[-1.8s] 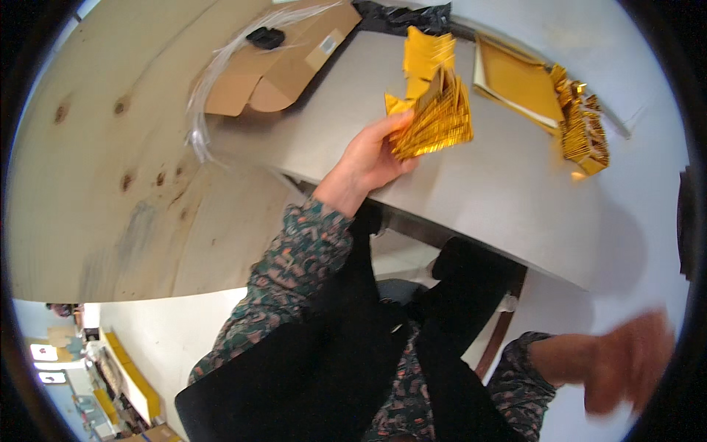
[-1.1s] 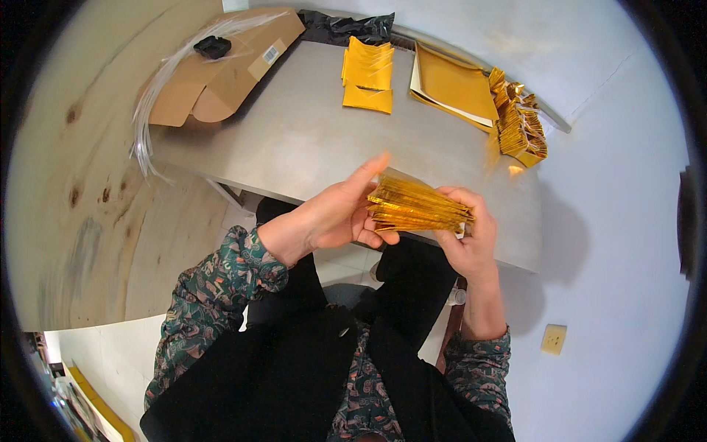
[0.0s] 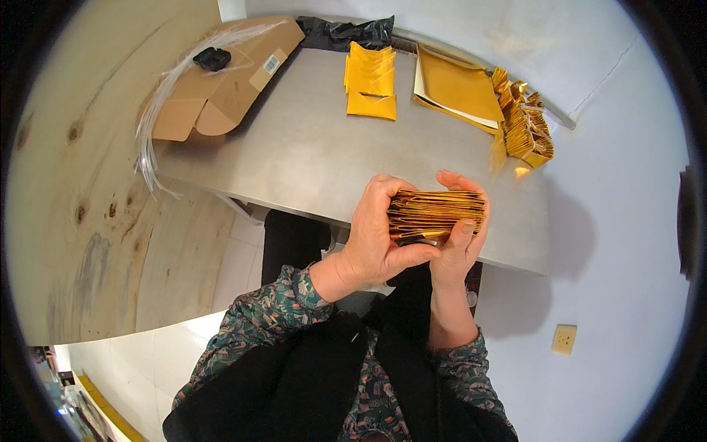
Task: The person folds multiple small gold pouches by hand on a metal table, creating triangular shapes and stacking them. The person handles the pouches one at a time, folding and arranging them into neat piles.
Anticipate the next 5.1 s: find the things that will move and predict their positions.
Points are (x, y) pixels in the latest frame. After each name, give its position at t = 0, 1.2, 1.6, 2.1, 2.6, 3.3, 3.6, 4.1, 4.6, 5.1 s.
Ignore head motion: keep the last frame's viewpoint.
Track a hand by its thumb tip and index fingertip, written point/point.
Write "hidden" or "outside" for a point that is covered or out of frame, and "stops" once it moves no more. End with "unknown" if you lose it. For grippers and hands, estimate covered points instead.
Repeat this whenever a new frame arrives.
stack of folded gold foil pouches: (435, 215) (422, 202) (412, 184) (416, 156) (416, 161) (403, 166) (415, 168) (414, 166) (412, 166) (420, 164)
left hand: (438, 242)/(402, 177) (426, 232)/(393, 160) (420, 208)/(388, 122) (397, 174)/(396, 148) (389, 189)/(368, 146) (376, 199)/(363, 149) (404, 187)/(397, 147) (401, 179)/(391, 153) (407, 196)/(402, 180) (407, 193)/(395, 145)
right hand: (461, 225)/(460, 180) (413, 227)/(454, 164) (419, 207)/(434, 169) (427, 190)/(447, 133) (424, 185)/(431, 168) (434, 190)/(425, 136) (435, 192)/(424, 141) (432, 194)/(424, 141) (434, 194)/(420, 139) (440, 189)/(419, 138)

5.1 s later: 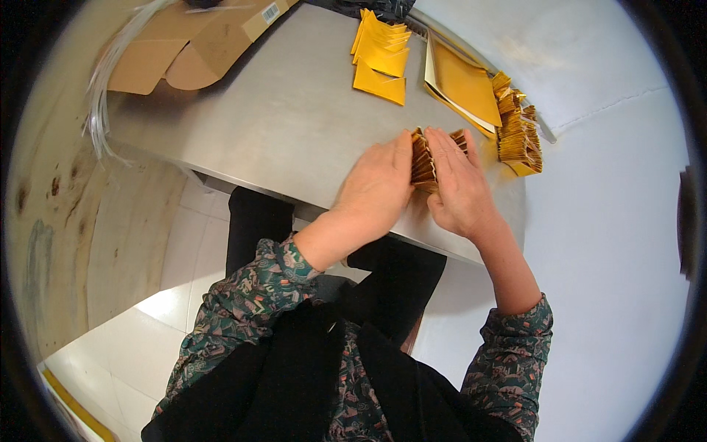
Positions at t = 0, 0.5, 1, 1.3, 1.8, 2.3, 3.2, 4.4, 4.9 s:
stack of folded gold foil pouches: (429, 159) (433, 166) (423, 158) (423, 156) (465, 148) (443, 199) (437, 232) (453, 240) (444, 232)
left hand: (407, 186)/(405, 134) (412, 176)/(417, 148) (387, 156)/(387, 119) (388, 152)/(384, 120) (411, 180)/(388, 127) (427, 225)/(418, 179) (404, 255)/(404, 211) (422, 271)/(429, 212) (408, 267)/(407, 207)
right hand: (443, 188)/(435, 133) (443, 181)/(437, 146) (437, 175)/(439, 151) (432, 172)/(440, 155) (452, 154)/(453, 143) (445, 217)/(447, 177) (455, 278)/(484, 268) (469, 276)/(495, 267) (452, 280)/(478, 275)

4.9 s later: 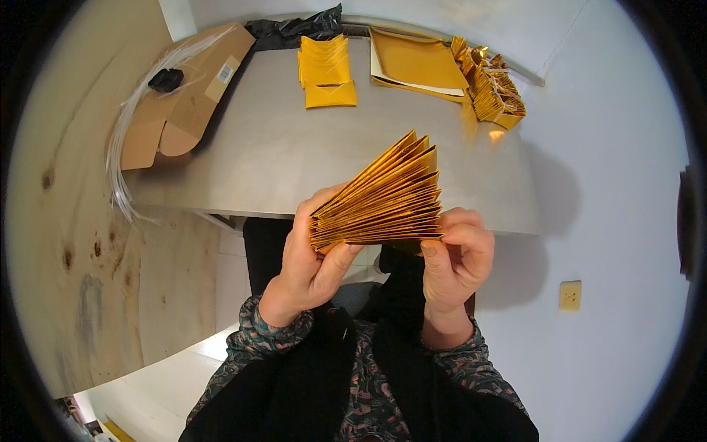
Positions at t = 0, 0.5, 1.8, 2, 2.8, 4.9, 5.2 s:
stack of folded gold foil pouches: (383, 201) (378, 201) (378, 208) (379, 211) (382, 216) (380, 231) (380, 235)
left hand: (358, 243)/(340, 189) (354, 241)/(333, 191) (352, 252)/(334, 200) (354, 254)/(336, 201) (355, 260)/(340, 210) (356, 266)/(342, 219) (352, 264)/(338, 224)
right hand: (413, 246)/(440, 234) (412, 237)/(438, 226) (411, 244)/(433, 234) (410, 245)/(433, 234) (412, 254)/(439, 241) (406, 274)/(437, 239) (406, 286)/(439, 237)

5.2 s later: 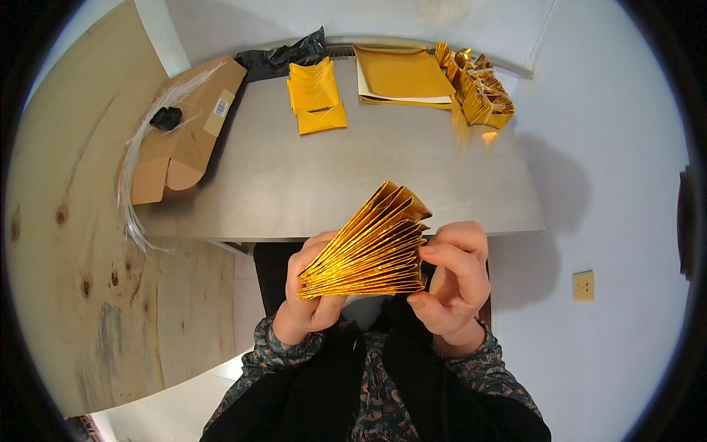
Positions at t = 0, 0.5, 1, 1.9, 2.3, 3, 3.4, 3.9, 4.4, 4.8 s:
stack of folded gold foil pouches: (370, 250) (372, 252) (371, 249) (369, 252) (370, 256) (370, 256) (370, 260) (370, 263) (376, 269) (380, 275)
left hand: (349, 279)/(331, 243) (346, 281)/(340, 239) (353, 288)/(334, 239) (353, 287)/(338, 238) (352, 288)/(335, 246) (354, 290)/(336, 235) (352, 292)/(331, 242) (355, 292)/(340, 251) (360, 289)/(346, 259) (366, 297)/(356, 266)
right hand: (398, 295)/(423, 247) (414, 317)/(430, 210) (422, 321)/(416, 225) (429, 323)/(405, 243) (444, 320)/(414, 228) (413, 319)/(412, 231) (394, 316)/(410, 234) (398, 311)/(407, 238) (400, 306)/(413, 257) (398, 305)/(418, 252)

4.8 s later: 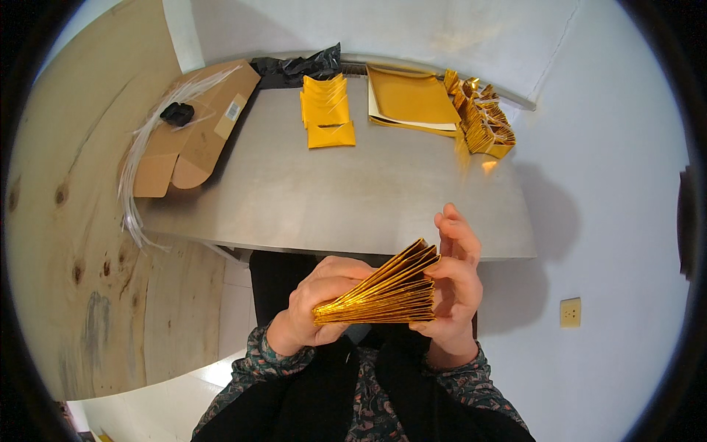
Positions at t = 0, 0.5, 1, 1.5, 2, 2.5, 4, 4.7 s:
stack of folded gold foil pouches: (383, 291) (377, 277) (369, 263) (372, 267) (368, 258) (370, 276) (369, 319) (364, 330)
left hand: (367, 311)/(361, 280) (360, 302)/(350, 267) (350, 292)/(337, 254) (357, 295)/(345, 259) (353, 285)/(343, 254) (360, 333)/(355, 259) (380, 350)/(381, 300) (371, 310)/(384, 296)
right hand: (398, 320)/(421, 271) (396, 318)/(420, 262) (393, 302)/(410, 244) (401, 295)/(416, 256) (400, 282)/(413, 251) (410, 276)/(414, 260) (394, 319)/(393, 303) (395, 319)/(393, 306)

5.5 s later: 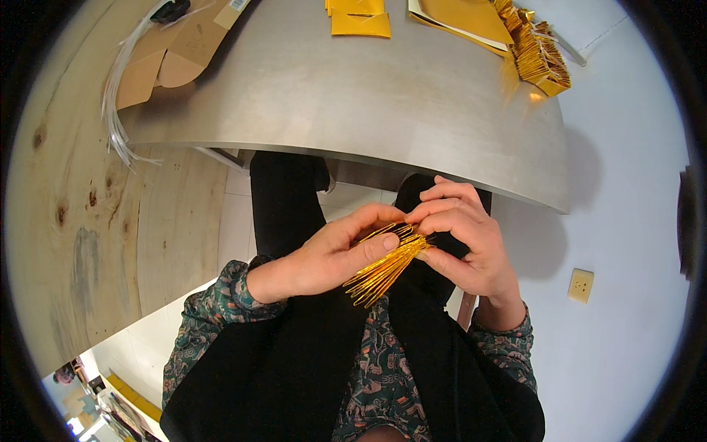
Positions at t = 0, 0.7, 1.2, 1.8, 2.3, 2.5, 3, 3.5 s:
stack of folded gold foil pouches: (387, 263) (387, 254) (390, 252) (397, 240) (388, 281) (387, 280) (378, 240) (383, 175)
left hand: (394, 239)/(407, 218) (408, 285)/(404, 220) (405, 293)/(406, 237) (400, 275)/(412, 236) (403, 318)/(407, 284) (404, 314)/(408, 287) (385, 268)/(402, 231) (386, 221)/(377, 122)
right hand: (421, 252)/(423, 234) (417, 250)/(416, 231) (415, 252)/(412, 232) (397, 262)/(399, 201) (374, 281)/(370, 259) (374, 278)/(372, 262) (417, 242)/(417, 187) (382, 232)/(381, 178)

